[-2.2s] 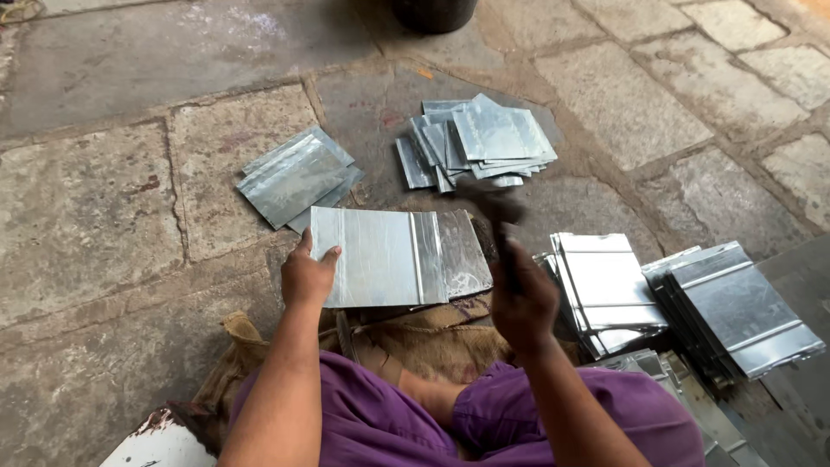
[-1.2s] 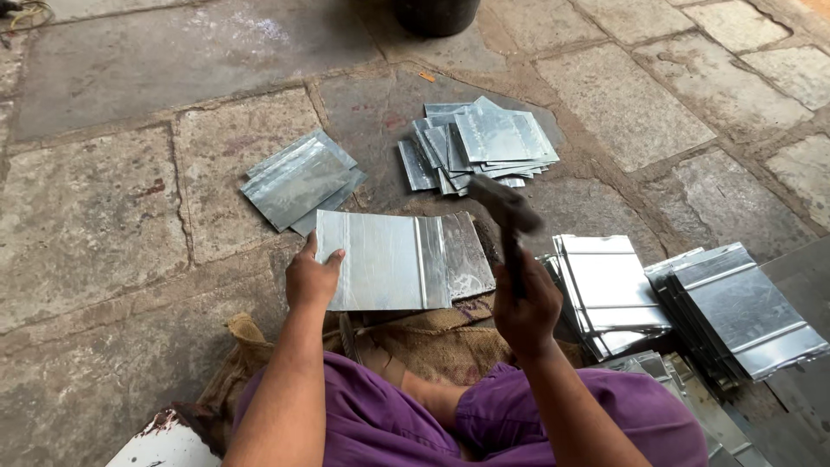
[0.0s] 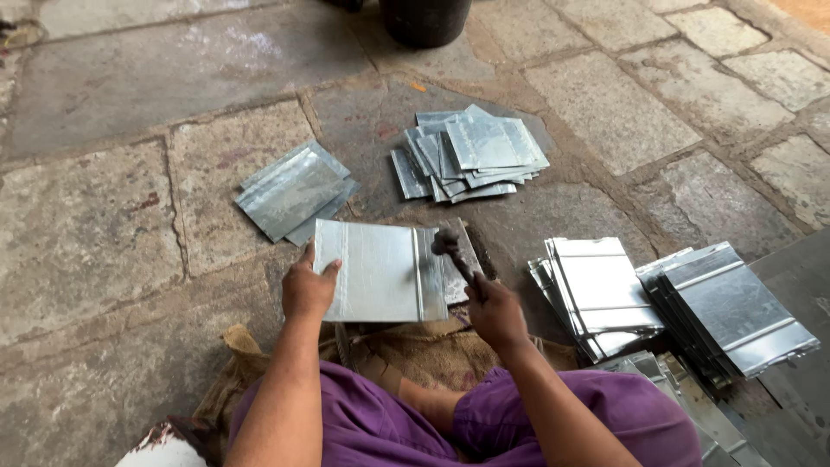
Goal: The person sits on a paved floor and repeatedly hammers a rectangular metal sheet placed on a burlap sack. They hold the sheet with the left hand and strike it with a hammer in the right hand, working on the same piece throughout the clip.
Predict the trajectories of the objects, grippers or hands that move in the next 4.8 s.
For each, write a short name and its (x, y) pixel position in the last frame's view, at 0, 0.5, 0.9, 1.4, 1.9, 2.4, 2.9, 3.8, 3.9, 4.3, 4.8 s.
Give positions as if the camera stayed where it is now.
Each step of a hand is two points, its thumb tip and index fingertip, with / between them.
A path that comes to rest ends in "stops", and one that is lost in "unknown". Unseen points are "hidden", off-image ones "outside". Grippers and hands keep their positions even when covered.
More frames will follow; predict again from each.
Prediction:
rectangular metal sheet: (381, 272) (384, 275) (384, 277) (384, 278) (387, 280) (383, 284) (378, 260) (392, 253) stops
ball-peen hammer: (462, 267) (471, 255) (466, 266) (465, 261) (472, 252) (475, 245) (473, 266) (455, 309) (456, 303) (628, 331) (650, 318)
left hand: (342, 264)/(311, 243) (344, 265)/(317, 240) (344, 267)/(317, 246) (344, 269)/(319, 248) (346, 267)/(320, 247) (340, 270)/(315, 264) (336, 252)/(310, 253) (357, 255)/(330, 257) (359, 258)/(332, 261) stops
right hand: (467, 289)/(470, 278) (474, 281)/(481, 267) (470, 292)/(470, 282) (468, 285)/(472, 270) (475, 280)/(480, 266) (478, 275)/(480, 277) (475, 286)/(483, 278) (473, 334)/(477, 314) (476, 329)/(482, 301) (544, 335)/(544, 314) (587, 330)/(581, 307)

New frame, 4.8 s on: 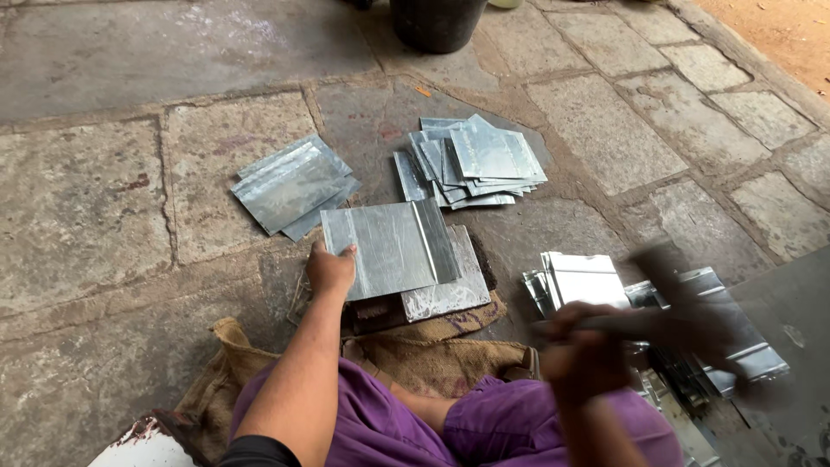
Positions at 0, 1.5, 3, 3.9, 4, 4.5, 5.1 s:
ball-peen hammer: (648, 324) (578, 239) (462, 284) (600, 283) (506, 274) (568, 285) (521, 270)
right hand: (588, 332)/(583, 310) (556, 288)/(562, 268) (469, 312)/(472, 297) (555, 299)/(548, 283) (498, 302)/(493, 301) (548, 306)/(539, 299) (505, 296)/(504, 286)

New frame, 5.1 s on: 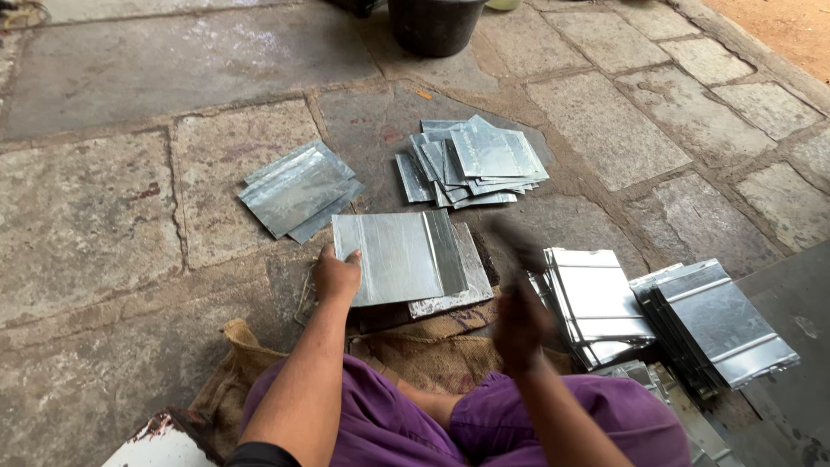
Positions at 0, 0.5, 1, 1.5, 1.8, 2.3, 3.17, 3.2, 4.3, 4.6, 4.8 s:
ball-peen hammer: (519, 266) (551, 279) (581, 257) (536, 241) (461, 267) (454, 279) (581, 265) (581, 275) (545, 281) (469, 236) (558, 260)
right hand: (504, 292)/(503, 282) (517, 299)/(511, 295) (537, 290)/(537, 276) (528, 288)/(526, 266) (466, 297)/(468, 287) (469, 298)/(469, 289) (536, 290)/(527, 282) (536, 294)/(527, 285) (517, 295)/(508, 286) (480, 269)/(472, 273) (540, 290)/(522, 284)

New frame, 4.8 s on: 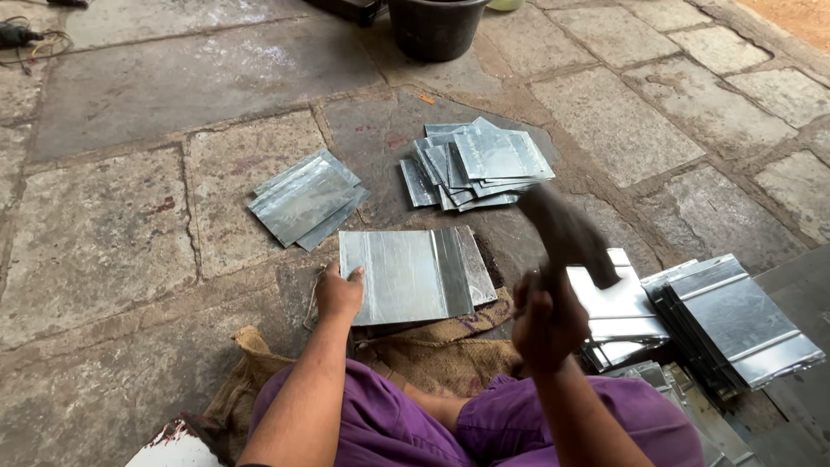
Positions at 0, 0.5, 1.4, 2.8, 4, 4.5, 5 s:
rectangular metal sheet: (405, 276) (406, 279) (402, 286) (402, 280) (402, 285) (400, 287) (403, 294)
ball-peen hammer: (558, 262) (541, 235) (462, 258) (586, 247) (562, 269) (537, 212) (483, 255)
right hand: (541, 293)/(523, 287) (532, 283)/(522, 269) (472, 287)/(476, 281) (551, 277)/(534, 280) (542, 291)/(537, 274) (522, 260)/(514, 257) (485, 279)/(481, 286)

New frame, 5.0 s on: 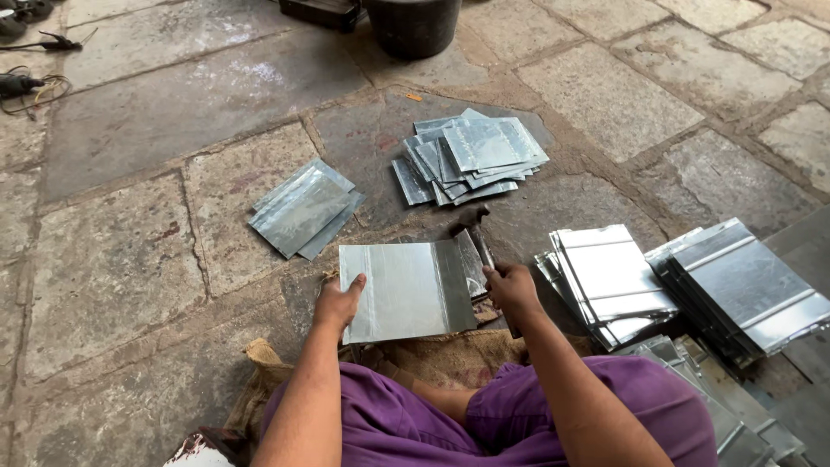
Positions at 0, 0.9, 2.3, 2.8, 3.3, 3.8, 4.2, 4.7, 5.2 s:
rectangular metal sheet: (406, 291) (388, 279) (391, 263) (392, 268) (392, 266) (392, 268) (394, 268) (395, 261) (399, 270)
ball-peen hammer: (480, 244) (538, 239) (587, 330) (646, 309) (623, 253) (584, 234) (488, 270) (478, 282) (477, 286)
left hand: (360, 276)/(346, 278) (355, 270)/(324, 278) (365, 261)/(322, 274) (366, 262)/(322, 273) (366, 263)/(321, 270) (366, 261)/(323, 268) (366, 260)/(322, 264) (368, 259)/(326, 264) (372, 265)/(325, 260)
right hand: (485, 267)/(482, 275) (537, 250)/(521, 242) (534, 318)/(517, 300) (581, 312)/(571, 294) (573, 292)/(568, 268) (555, 282)/(561, 260) (492, 307)/(489, 304) (483, 318)/(482, 315) (474, 310)/(476, 310)

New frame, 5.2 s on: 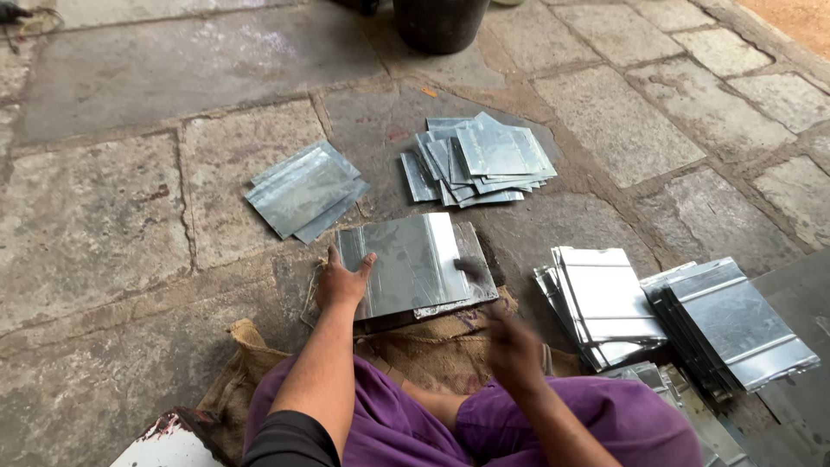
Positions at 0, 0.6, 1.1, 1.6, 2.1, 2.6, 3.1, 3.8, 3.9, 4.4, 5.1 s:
rectangular metal sheet: (402, 266) (398, 265) (398, 264) (401, 271) (403, 274) stops
ball-peen hammer: (485, 291) (464, 290) (516, 275) (628, 316) (619, 283) (657, 248) (554, 233) (663, 287) (562, 292) (633, 309) (467, 281)
right hand: (480, 315)/(481, 315) (491, 317)/(485, 308) (499, 306)/(497, 296) (573, 311)/(563, 292) (580, 307)/(571, 293) (613, 292)/(623, 264) (551, 285)/(554, 267) (599, 322)/(603, 289) (525, 306)/(521, 284) (574, 317)/(561, 292) (494, 303)/(488, 292)

